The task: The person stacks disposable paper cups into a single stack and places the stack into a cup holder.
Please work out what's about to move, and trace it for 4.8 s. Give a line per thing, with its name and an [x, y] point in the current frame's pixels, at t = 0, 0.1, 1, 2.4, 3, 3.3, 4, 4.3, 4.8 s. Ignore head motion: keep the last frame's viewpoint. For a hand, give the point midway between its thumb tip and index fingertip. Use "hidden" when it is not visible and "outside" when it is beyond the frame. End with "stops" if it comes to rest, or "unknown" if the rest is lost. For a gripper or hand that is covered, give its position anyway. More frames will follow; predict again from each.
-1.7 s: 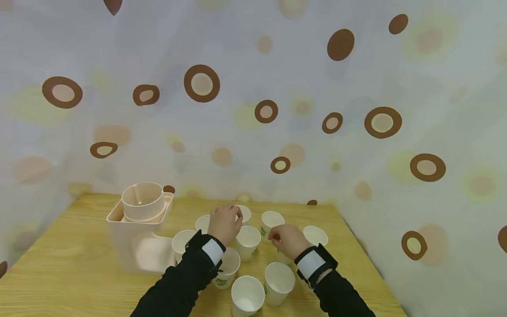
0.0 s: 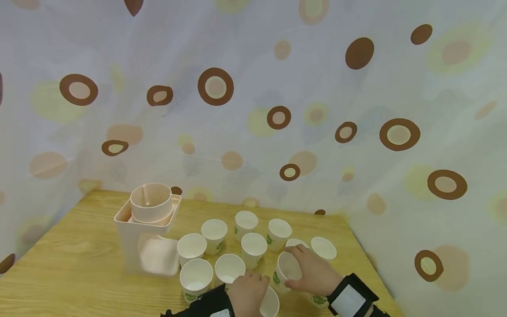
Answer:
white paper cup with green logo: hidden hidden [270, 311] [268, 309] [268, 309] [268, 309] [268, 309] [268, 309] [273, 299]
white paper cup with green logo: [286, 272] [288, 269] [278, 288] [272, 294] [270, 296] [270, 296] [270, 296] [270, 296] [274, 287]
right hand: [288, 262] [290, 259] [281, 276] [272, 287] [271, 291] [271, 291] [272, 290] [272, 289] [309, 266]

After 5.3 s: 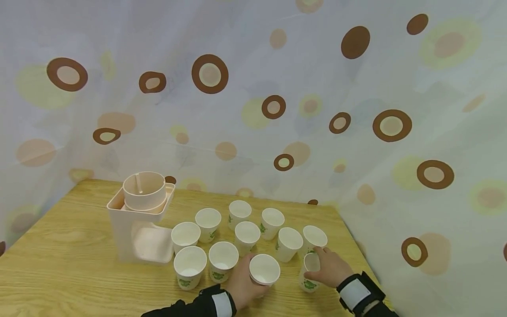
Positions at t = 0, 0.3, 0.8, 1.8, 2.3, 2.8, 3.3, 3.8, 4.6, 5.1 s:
white paper cup with green logo: [311, 273] [306, 271] [293, 258] [267, 258] [264, 263] [261, 263] [260, 264] [260, 264] [265, 267] [265, 266]
right hand: [313, 258] [308, 257] [295, 245] [268, 247] [265, 256] [263, 258] [262, 260] [262, 261] [288, 230] [289, 233]

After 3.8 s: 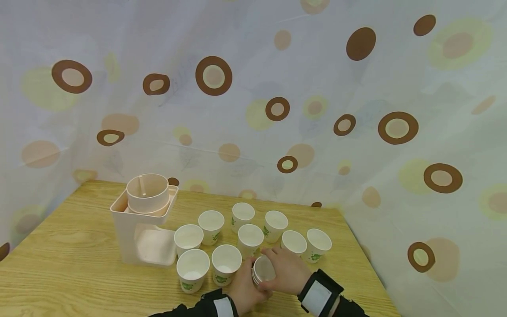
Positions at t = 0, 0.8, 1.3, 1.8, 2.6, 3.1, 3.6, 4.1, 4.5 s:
white paper cup with green logo: [293, 245] [289, 247] [289, 247] [287, 250] [296, 253] [303, 257] [298, 256] [280, 257] [275, 262]
right hand: [265, 265] [292, 233] [293, 236] [291, 237] [298, 239] [304, 241] [298, 240] [282, 244] [277, 247]

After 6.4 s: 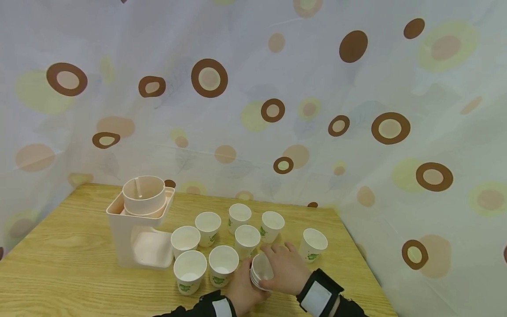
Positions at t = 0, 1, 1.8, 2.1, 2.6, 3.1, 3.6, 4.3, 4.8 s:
white paper cup with green logo: [313, 245] [313, 245] [309, 248] [309, 256] [305, 259] [301, 261] [297, 256] [279, 260] [271, 268]
right hand: [266, 262] [303, 229] [314, 234] [310, 241] [304, 246] [300, 245] [294, 241] [277, 247] [270, 256]

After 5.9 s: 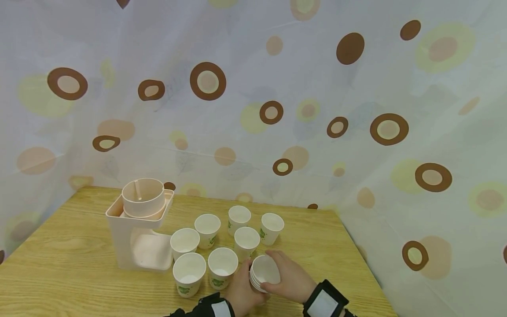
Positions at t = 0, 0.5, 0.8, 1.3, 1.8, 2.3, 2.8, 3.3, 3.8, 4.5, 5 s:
white paper cup with green logo: [262, 291] [265, 290] [265, 290] [263, 291] [261, 293] [261, 293] [254, 288] [246, 287] stops
white paper cup with green logo: [222, 268] [222, 268] [222, 268] [222, 268] [229, 271] [234, 266] [242, 237] [259, 245] [262, 253] [261, 260] [263, 261]
left hand: [269, 274] [272, 274] [271, 273] [260, 253] [235, 266] [237, 259] [243, 232] [258, 238] [263, 248] [261, 257] [262, 259]
right hand: [268, 263] [273, 272] [270, 275] [268, 275] [265, 278] [265, 278] [259, 273] [251, 272] stops

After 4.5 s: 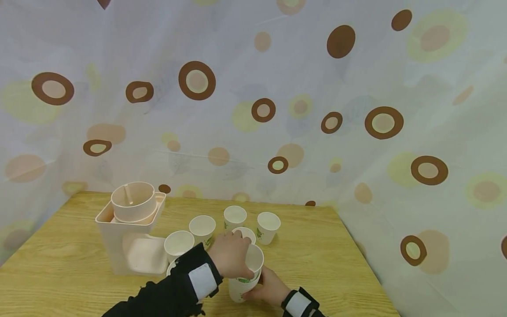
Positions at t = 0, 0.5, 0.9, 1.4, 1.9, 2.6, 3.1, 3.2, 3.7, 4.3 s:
white paper cup with green logo: [174, 273] [174, 273] [174, 273] [174, 273] [174, 273] [174, 273] [174, 273] [174, 273] [182, 281] [197, 272]
left hand: [255, 258] [256, 260] [256, 261] [256, 262] [256, 262] [256, 264] [214, 260] [209, 265] [202, 269] [218, 262]

